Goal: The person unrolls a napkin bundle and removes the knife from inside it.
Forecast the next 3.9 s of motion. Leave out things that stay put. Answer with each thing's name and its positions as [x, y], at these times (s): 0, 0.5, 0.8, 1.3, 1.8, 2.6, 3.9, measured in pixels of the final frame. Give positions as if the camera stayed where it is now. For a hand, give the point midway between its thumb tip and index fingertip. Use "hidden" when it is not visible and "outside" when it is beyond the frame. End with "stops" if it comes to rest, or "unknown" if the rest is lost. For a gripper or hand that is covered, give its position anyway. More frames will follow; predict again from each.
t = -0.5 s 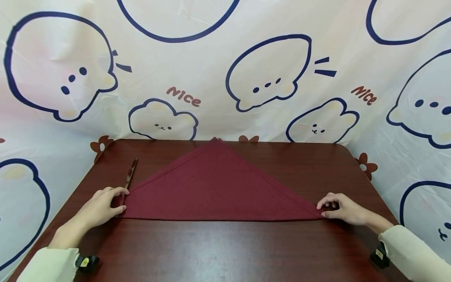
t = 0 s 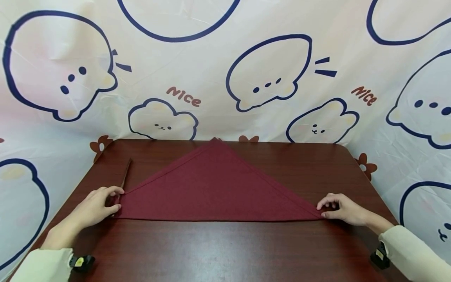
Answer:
gold table knife: [123, 186] [116, 186] [116, 187] [116, 186] [116, 187] [108, 187] [108, 186]
left hand: [118, 200] [108, 199] [108, 200] [115, 201] [110, 202] [101, 203] [101, 202]

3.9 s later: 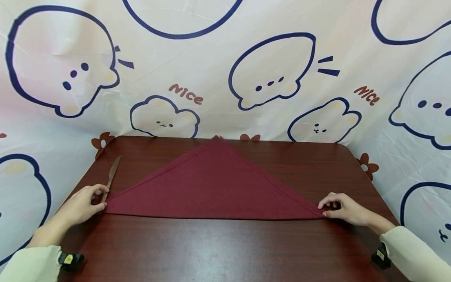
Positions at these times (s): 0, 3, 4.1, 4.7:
gold table knife: [109, 183] [104, 174] [134, 171] [151, 168]
left hand: [102, 198] [100, 182] [131, 178] [150, 175]

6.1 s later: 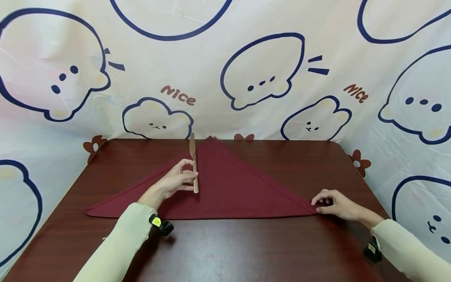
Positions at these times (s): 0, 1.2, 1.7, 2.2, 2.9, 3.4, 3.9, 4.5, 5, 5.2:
gold table knife: [195, 163] [230, 159] [246, 159] [261, 157] [272, 157] [280, 160] stops
left hand: [192, 170] [228, 164] [243, 163] [258, 162] [269, 161] [276, 165] [278, 167] stops

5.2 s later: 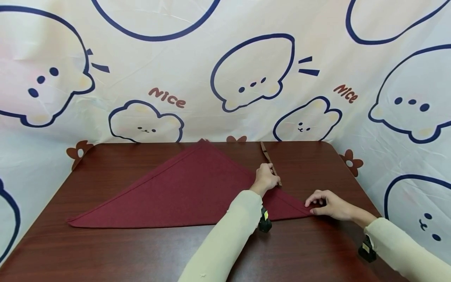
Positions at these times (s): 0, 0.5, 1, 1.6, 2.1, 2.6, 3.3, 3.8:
left hand: [271, 170] [269, 168] [269, 168] [270, 171] [271, 171] [269, 172] [255, 177] unknown

